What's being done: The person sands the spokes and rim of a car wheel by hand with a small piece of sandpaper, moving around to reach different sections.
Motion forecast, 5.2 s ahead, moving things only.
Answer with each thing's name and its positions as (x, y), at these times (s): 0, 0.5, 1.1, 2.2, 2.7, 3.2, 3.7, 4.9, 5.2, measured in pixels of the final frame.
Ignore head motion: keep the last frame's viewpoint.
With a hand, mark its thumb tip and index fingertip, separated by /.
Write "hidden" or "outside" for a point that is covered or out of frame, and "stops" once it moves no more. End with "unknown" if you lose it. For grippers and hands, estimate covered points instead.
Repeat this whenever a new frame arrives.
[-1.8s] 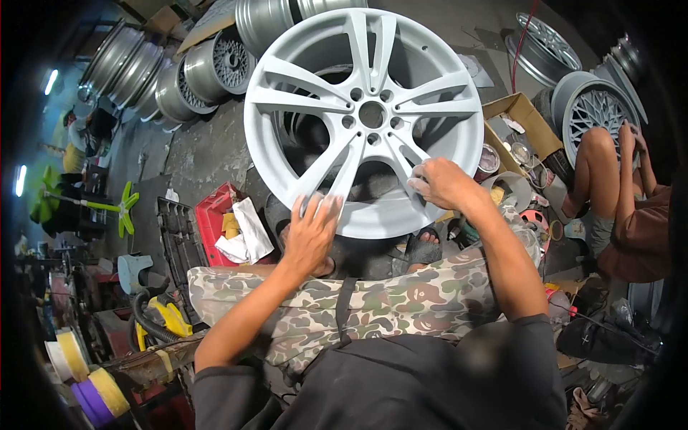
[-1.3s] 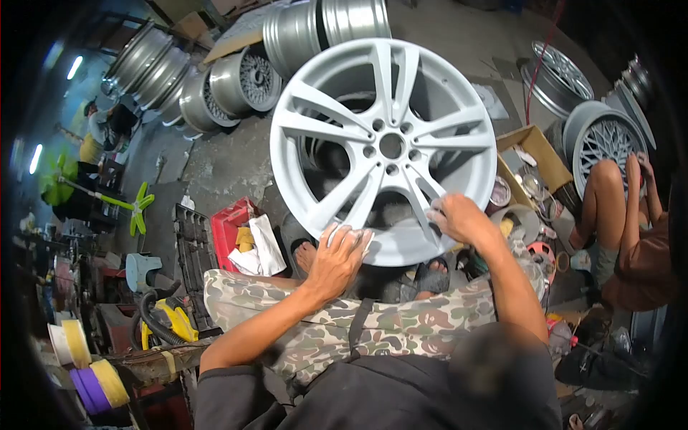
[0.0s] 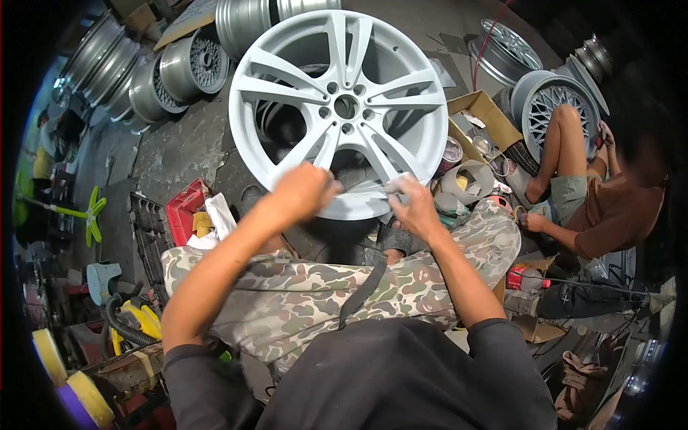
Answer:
small piece of sandpaper: (391, 189) (337, 203) (347, 190) (362, 202) (366, 194) (374, 197) (343, 199) (360, 213) (325, 219)
left hand: (336, 190)/(320, 191) (318, 176)/(301, 141) (281, 113)/(275, 117) (218, 98)/(220, 107) (238, 103)/(232, 112) (247, 111)/(240, 117) (255, 121)/(247, 123) (258, 126)/(251, 125) (270, 120)/(265, 117)
right hand: (395, 194)/(395, 189) (348, 212)/(344, 204) (353, 192)/(350, 189) (367, 208)/(361, 200) (373, 201)/(369, 191) (387, 206)/(371, 192) (348, 201)/(349, 199) (367, 222)/(358, 212) (343, 235)/(322, 219)

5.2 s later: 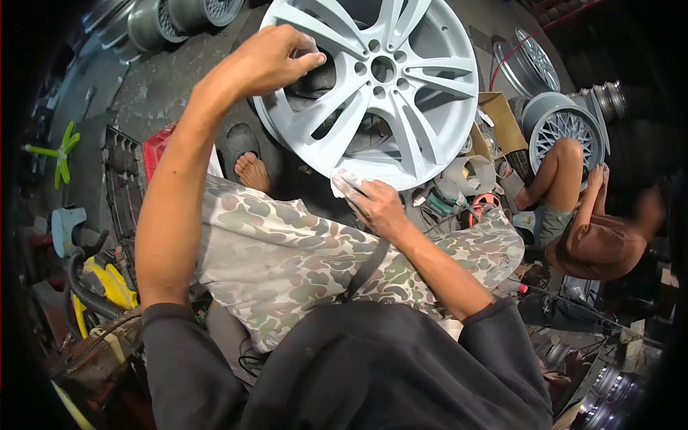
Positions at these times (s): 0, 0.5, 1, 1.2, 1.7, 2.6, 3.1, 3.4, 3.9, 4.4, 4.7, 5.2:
small piece of sandpaper: (341, 184) (360, 193) (356, 191) (290, 150) (430, 161) (423, 144) (381, 111) (389, 149) (386, 127) (386, 162) (387, 164) (379, 115)
left hand: (319, 57)/(308, 53) (315, 49)/(295, 54) (285, 40)/(272, 43) (278, 38)/(265, 49) (275, 87)/(264, 107) outside/(279, 22) (301, 9)/(281, 21) (306, 24)/(282, 34) stops
right hand: (356, 204)/(339, 184) (380, 208)/(357, 192) (373, 203)/(362, 192) (311, 175)/(293, 161) (438, 177)/(433, 164) (423, 141)/(419, 152) (388, 121)/(386, 115) (389, 151)/(408, 155) (385, 138)/(386, 130) (394, 172)/(395, 168) (395, 172)/(394, 167) (392, 120)/(385, 110)

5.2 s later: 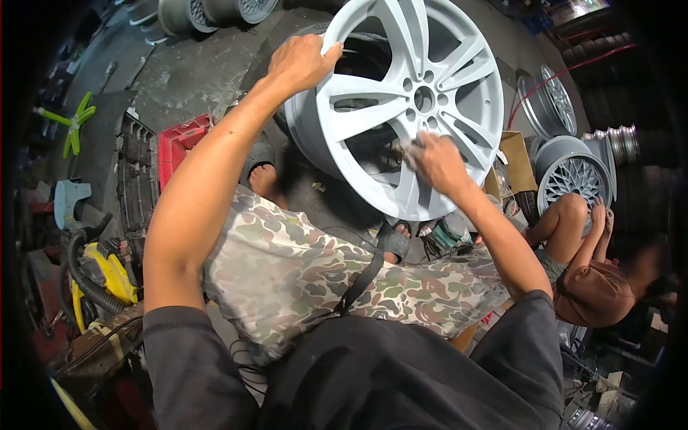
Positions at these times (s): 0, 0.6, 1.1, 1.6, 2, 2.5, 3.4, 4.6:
small piece of sandpaper: (403, 149) (416, 173) (395, 126) (419, 133) (417, 128) (419, 124) (415, 115) (385, 138)
right hand: (415, 157)/(410, 146) (425, 180)/(420, 170) (404, 124)/(380, 122) (414, 146)/(416, 135) (416, 132)/(413, 123) (407, 113)/(406, 126) (421, 117)/(416, 114) (388, 125)/(380, 127)

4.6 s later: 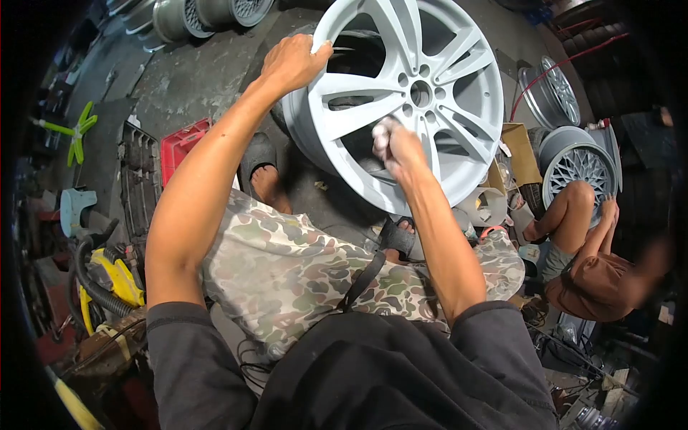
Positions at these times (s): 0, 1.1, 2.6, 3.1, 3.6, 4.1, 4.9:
white five double-spoke alloy wheel: (416, 96) (422, 96) stops
small piece of sandpaper: (382, 134) (352, 150) (387, 177) (393, 193) (368, 162) (353, 149) (346, 155)
right hand: (385, 121)/(376, 124) (346, 146)/(348, 147) (388, 184)/(379, 180) (387, 192)/(383, 189) (369, 172)/(365, 171) (349, 148)/(343, 145) (347, 169)/(343, 157)

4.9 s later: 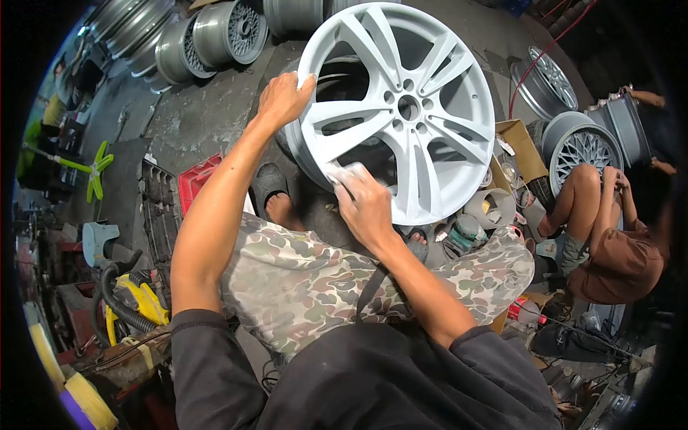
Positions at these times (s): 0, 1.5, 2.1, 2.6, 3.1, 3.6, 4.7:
small piece of sandpaper: (339, 173) (384, 202) (362, 189) (341, 177) (338, 182) (336, 188) (434, 204)
left hand: (314, 76)/(300, 88) outside/(257, 427) (352, 253)/(333, 248) (331, 108)/(314, 120) (341, 112)/(325, 120) (349, 125)/(331, 130) (397, 242)/(396, 224)
right hand: (341, 185)/(337, 175) (390, 206)/(381, 200) (363, 193)/(355, 184) (353, 203)/(340, 182) (357, 215)/(337, 192) (361, 215)/(341, 198) (432, 206)/(430, 205)

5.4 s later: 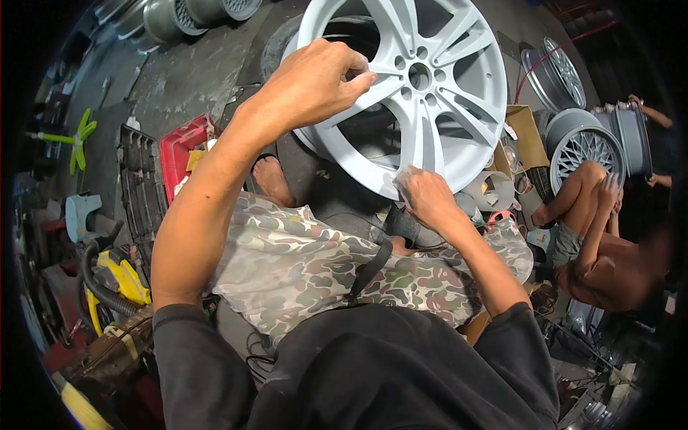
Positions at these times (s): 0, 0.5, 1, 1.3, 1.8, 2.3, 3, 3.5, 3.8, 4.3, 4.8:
small piece of sandpaper: (402, 180) (403, 182) (401, 177) (416, 198) (406, 203) (411, 193) (402, 191) (333, 144) (357, 170) (339, 148) (373, 170)
left hand: (370, 75)/(356, 71) (359, 76)/(346, 71) (364, 71)/(351, 64) (348, 67)/(336, 58) (354, 54)/(341, 46) (327, 43)/(306, 51) (321, 40)/(306, 46) (287, 28)/(273, 34) (252, 37)/(247, 43) (259, 46)/(252, 55) (283, 58)/(273, 71)
right hand: (405, 191)/(405, 184) (408, 194)/(407, 192) (409, 193)/(409, 186) (418, 211)/(414, 201) (414, 217)/(399, 197) (411, 193)/(409, 183) (391, 197)/(403, 191) (322, 150)/(346, 147) (344, 170)/(369, 167) (331, 152)/(351, 143) (367, 178)/(364, 173)

